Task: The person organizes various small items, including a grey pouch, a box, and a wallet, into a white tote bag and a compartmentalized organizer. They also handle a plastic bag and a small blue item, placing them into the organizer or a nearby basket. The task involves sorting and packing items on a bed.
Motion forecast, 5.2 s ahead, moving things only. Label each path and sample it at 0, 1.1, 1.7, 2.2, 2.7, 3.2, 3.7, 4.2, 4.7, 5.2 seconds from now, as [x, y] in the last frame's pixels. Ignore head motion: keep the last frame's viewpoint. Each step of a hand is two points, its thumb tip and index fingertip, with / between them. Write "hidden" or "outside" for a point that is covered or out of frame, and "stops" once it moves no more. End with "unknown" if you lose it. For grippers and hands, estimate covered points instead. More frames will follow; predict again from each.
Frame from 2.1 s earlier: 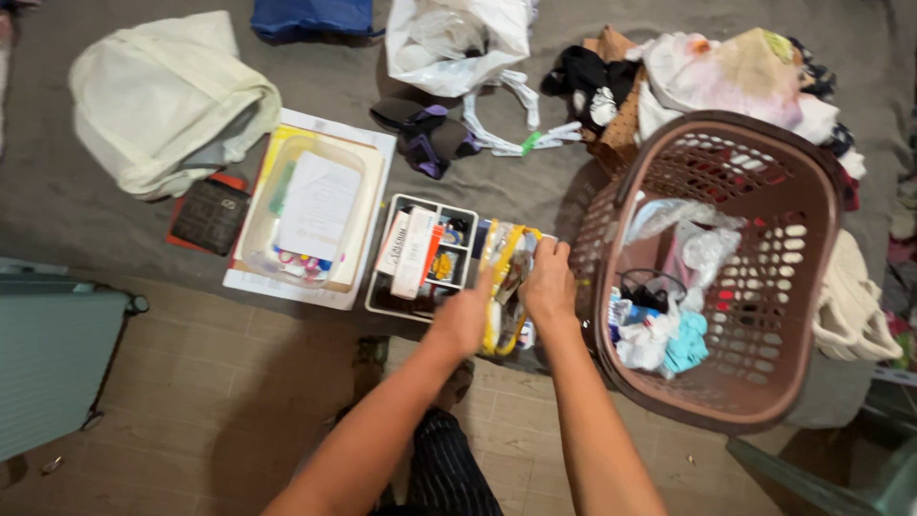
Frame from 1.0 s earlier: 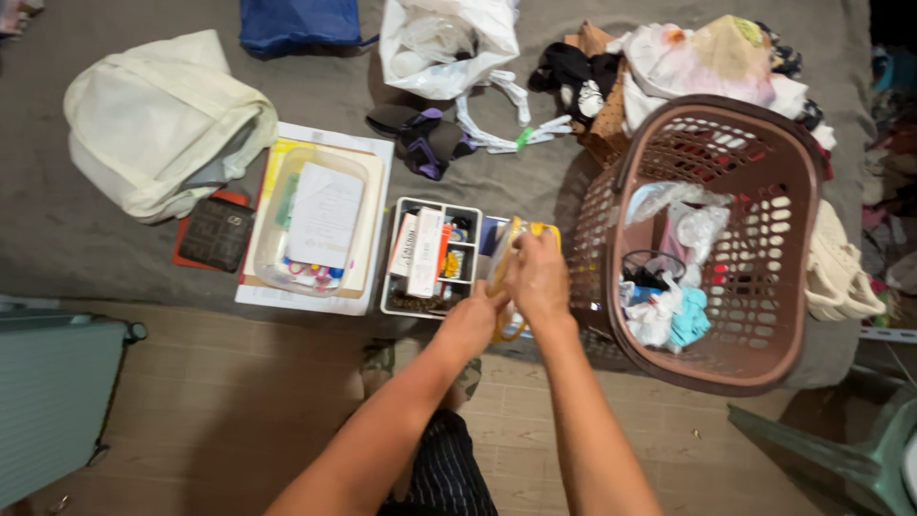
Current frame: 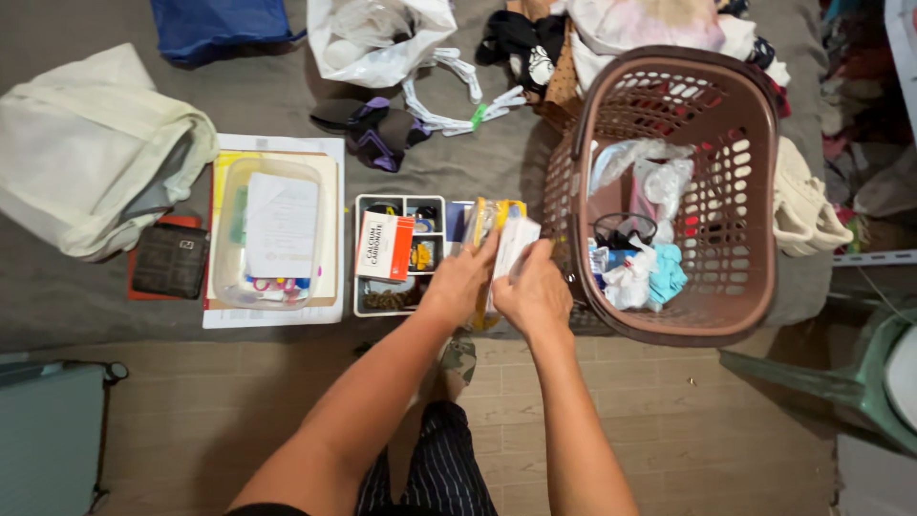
clear pouch with yellow trim: [491, 255] [486, 260] [489, 257] [495, 255] [488, 249] [484, 245] [481, 274] [479, 280] [485, 288] [492, 281]
slim white box: [513, 255] [492, 266] hidden hidden hidden hidden hidden hidden hidden hidden
left hand: [478, 281]/[494, 250] [483, 267]/[484, 260] [482, 277]/[491, 259] [491, 288]/[504, 267] [500, 304]/[502, 270] [484, 297]/[489, 267] [479, 266]/[482, 246] [477, 253]/[509, 231] [500, 310]/[515, 239] [506, 287]/[511, 237]
right hand: [504, 277]/[532, 254] [486, 293]/[498, 253] [488, 282]/[485, 260] [526, 218]/[523, 204] [491, 219]/[486, 208] [506, 196]/[502, 196] [497, 249]/[501, 247] [478, 318]/[479, 311] [451, 373]/[456, 371] [471, 359]/[475, 358]

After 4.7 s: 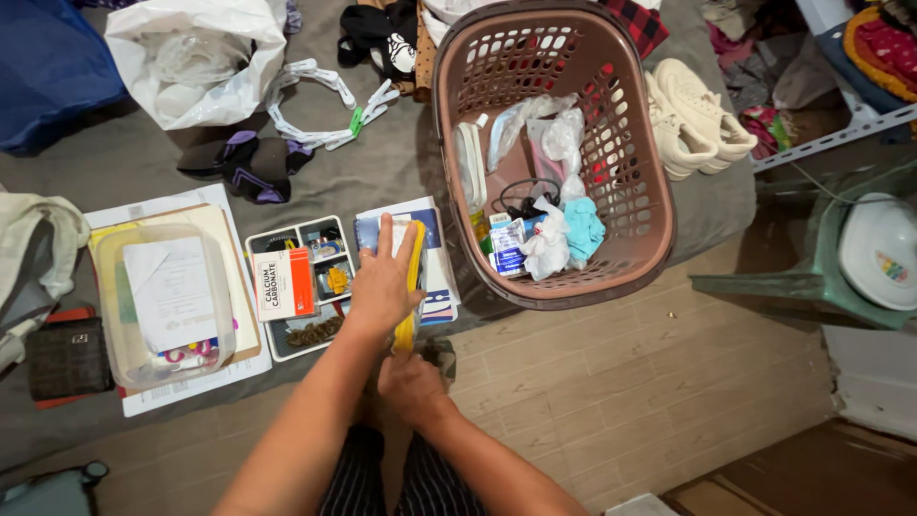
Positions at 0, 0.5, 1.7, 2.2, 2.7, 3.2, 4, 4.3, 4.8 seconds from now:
clear pouch with yellow trim: [407, 280] [411, 270] [430, 248] [434, 243] [415, 195] [408, 165] [359, 123] [369, 136] [369, 136]
white and orange calcium carbonate box: [284, 282] [284, 282] [282, 266] [281, 268] [276, 232] [295, 158] [268, 173] [254, 177] [242, 183]
folded white paper: [170, 292] [170, 292] [170, 292] [170, 292] [170, 292] [170, 292] [170, 292] [180, 267] [174, 269]
left hand: [420, 297]/[414, 222] [420, 273]/[410, 222] [319, 306]/[293, 266] [309, 289]/[245, 257] [295, 257]/[223, 228] [318, 178]/[264, 150] [197, 262]/[157, 238] [169, 300]/[143, 282] [224, 263]/[194, 238]
right hand: [397, 372]/[401, 369] [411, 353]/[415, 351] [407, 255]/[437, 225] [405, 249]/[438, 223] [390, 206]/[418, 175] [369, 147]/[385, 120] [326, 153]/[319, 78] [289, 176]/[266, 153] [278, 217]/[248, 142]

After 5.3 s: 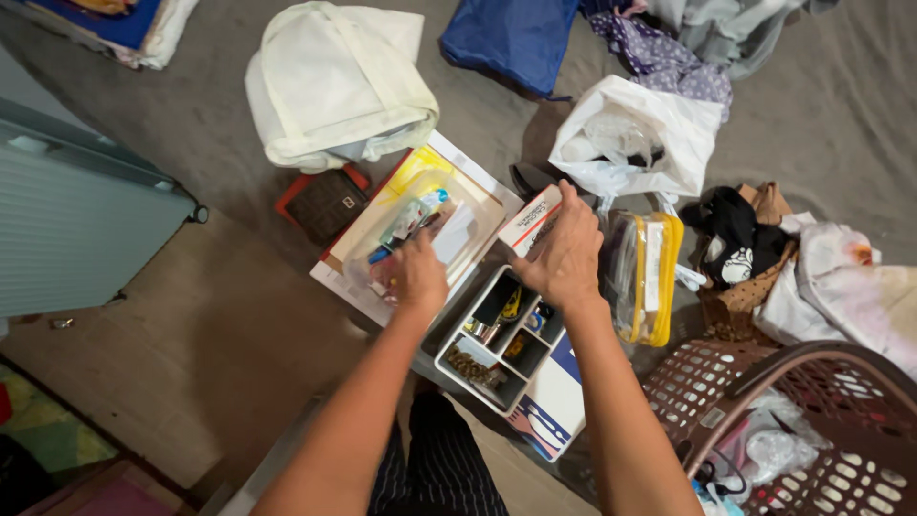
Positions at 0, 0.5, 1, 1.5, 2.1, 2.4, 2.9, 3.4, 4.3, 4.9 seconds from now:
white and orange calcium carbonate box: [532, 221] [521, 218] [405, 231] [391, 279] [419, 274] stops
folded white paper: [453, 234] [473, 264] [474, 270] [476, 277] [440, 288] [446, 289] [454, 283] [466, 271] stops
clear plastic container: [415, 241] [415, 241] [415, 241] [415, 241] [415, 241] [412, 252] [426, 234] [429, 228] [425, 237] [437, 234]
dark wallet with red booklet: [325, 206] [325, 206] [325, 206] [325, 206] [325, 206] [325, 206] [325, 206] [308, 196] [310, 213] [388, 222]
left hand: [440, 267]/[430, 242] [445, 297]/[452, 267] [419, 326]/[431, 294] [423, 344]/[433, 314] [353, 344]/[368, 280] [355, 302]/[380, 286] [357, 282]/[374, 276] [308, 232]/[279, 188] [302, 234]/[276, 200] [384, 234]/[364, 190]
right hand: [516, 255]/[568, 182] [501, 252]/[551, 183] [388, 261]/[429, 195] [388, 279]/[400, 243] [441, 299]/[434, 274] [449, 304]/[433, 287] [459, 292]/[445, 261] [371, 296]/[372, 281] [372, 292]/[376, 286] [468, 237]/[461, 226]

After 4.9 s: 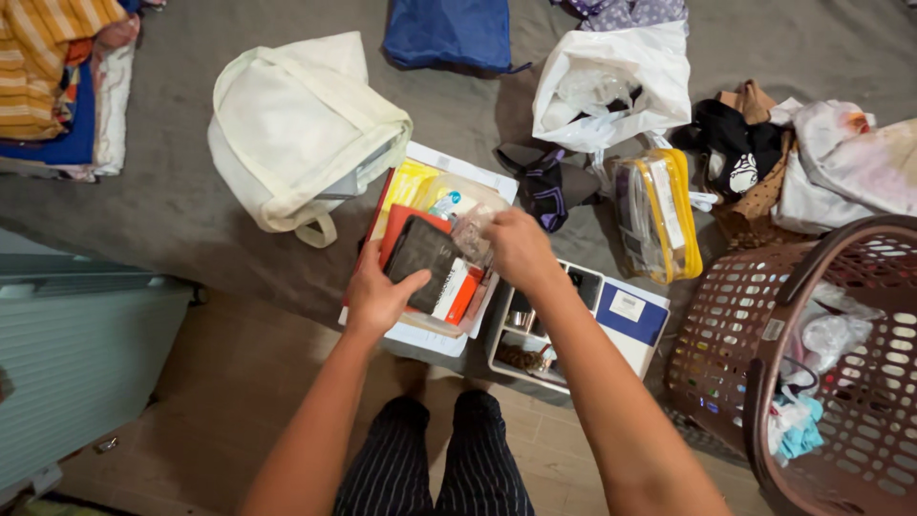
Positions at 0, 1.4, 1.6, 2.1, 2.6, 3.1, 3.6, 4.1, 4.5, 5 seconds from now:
clear plastic container: [451, 249] [451, 249] [451, 249] [465, 244] [468, 243] [475, 244] [471, 247] [479, 245] stops
dark wallet with red booklet: [420, 258] [481, 217] [485, 217] [478, 221] [489, 220] [493, 222] stops
small clear packet with pink cord: [474, 232] [525, 186] [521, 193] [479, 209] hidden hidden hidden hidden hidden hidden
left hand: [427, 274]/[391, 238] [487, 217]/[456, 204] [476, 218]/[469, 201] [414, 230]/[417, 219] [424, 255]/[426, 230] [442, 264]/[444, 224] [446, 269]/[452, 233] [524, 393]/[539, 369] [526, 378]/[531, 370] [702, 448]/[736, 426]
right hand: [498, 245]/[487, 237] [547, 208]/[540, 189] [538, 214]/[536, 191] [470, 230]/[493, 214] [430, 218]/[459, 211] [449, 225]/[457, 226] [495, 266]/[498, 246] [582, 355]/[599, 341] [599, 382]/[600, 360] [809, 472]/[829, 475]

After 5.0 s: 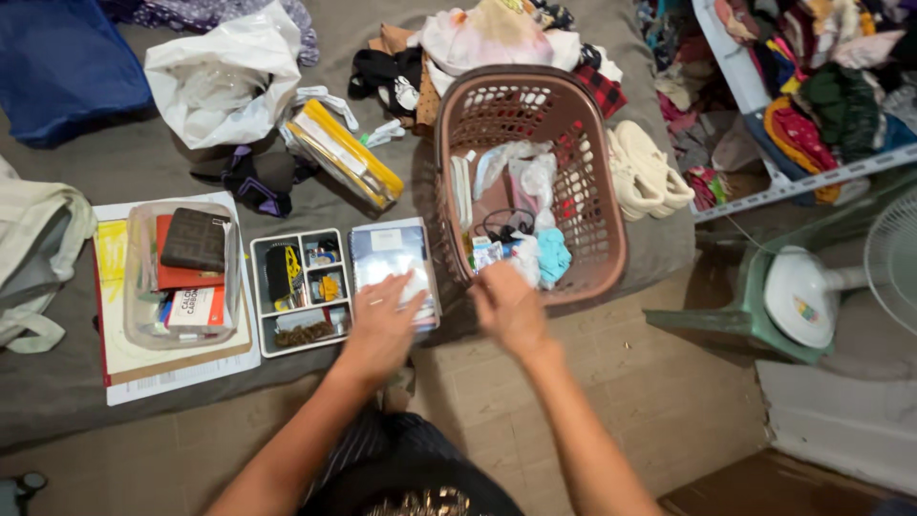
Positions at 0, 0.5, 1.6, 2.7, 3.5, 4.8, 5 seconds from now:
small crumpled white plastic bag: [523, 258] [527, 262] [539, 201] [498, 211] [497, 230] [301, 348] [284, 333]
small blue and white packet: [489, 252] [489, 252] [489, 252] [494, 274] [519, 251] [308, 311] [311, 306]
left hand: [410, 324]/[422, 290] [484, 280]/[499, 266] [547, 205]/[520, 189] [513, 230]/[480, 210] [511, 247]/[474, 232] [317, 364]/[292, 334] [301, 347]/[274, 336]
right hand: [474, 290]/[481, 283] [560, 266]/[537, 248] [563, 202]/[535, 182] [502, 258]/[498, 251] [530, 249]/[518, 244] [331, 311]/[335, 303] [333, 307]/[338, 300]

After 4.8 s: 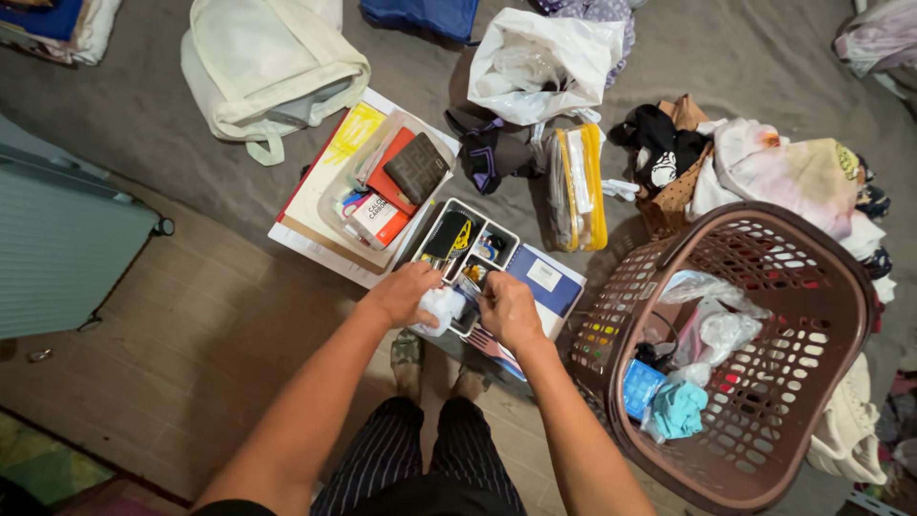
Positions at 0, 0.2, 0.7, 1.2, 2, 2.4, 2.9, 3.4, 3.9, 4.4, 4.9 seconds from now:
small crumpled white plastic bag: [440, 307] [439, 286] [438, 296] [448, 292] [430, 307] [425, 307] [454, 292] [459, 314] [450, 315] [439, 304] [405, 293]
small blue and white packet: [471, 287] [476, 284] [469, 285] [471, 285] [442, 283] hidden hidden hidden hidden hidden hidden
small yellow-green packet: [612, 346] [612, 346] [612, 346] [612, 346] [612, 346] [612, 346] [612, 346] [602, 328] [674, 336] [458, 278] [425, 268]
left hand: [436, 326]/[438, 288] [436, 304]/[427, 280] [432, 305]/[424, 296] [430, 299]/[430, 276] [423, 298]/[438, 290] [423, 309]/[431, 296] [451, 339]/[456, 272] [614, 399]/[644, 358] [474, 338]/[480, 282] [427, 317]/[447, 295] [411, 322]/[433, 297]
right hand: [481, 297]/[491, 295] [485, 295]/[494, 293] [482, 297]/[491, 296] [485, 296]/[491, 295] [464, 294]/[469, 290] [435, 288]/[438, 282] [504, 301]/[502, 281] [613, 337]/[629, 329] [691, 350]/[697, 347] [482, 285]/[483, 281] [438, 283]/[440, 279]

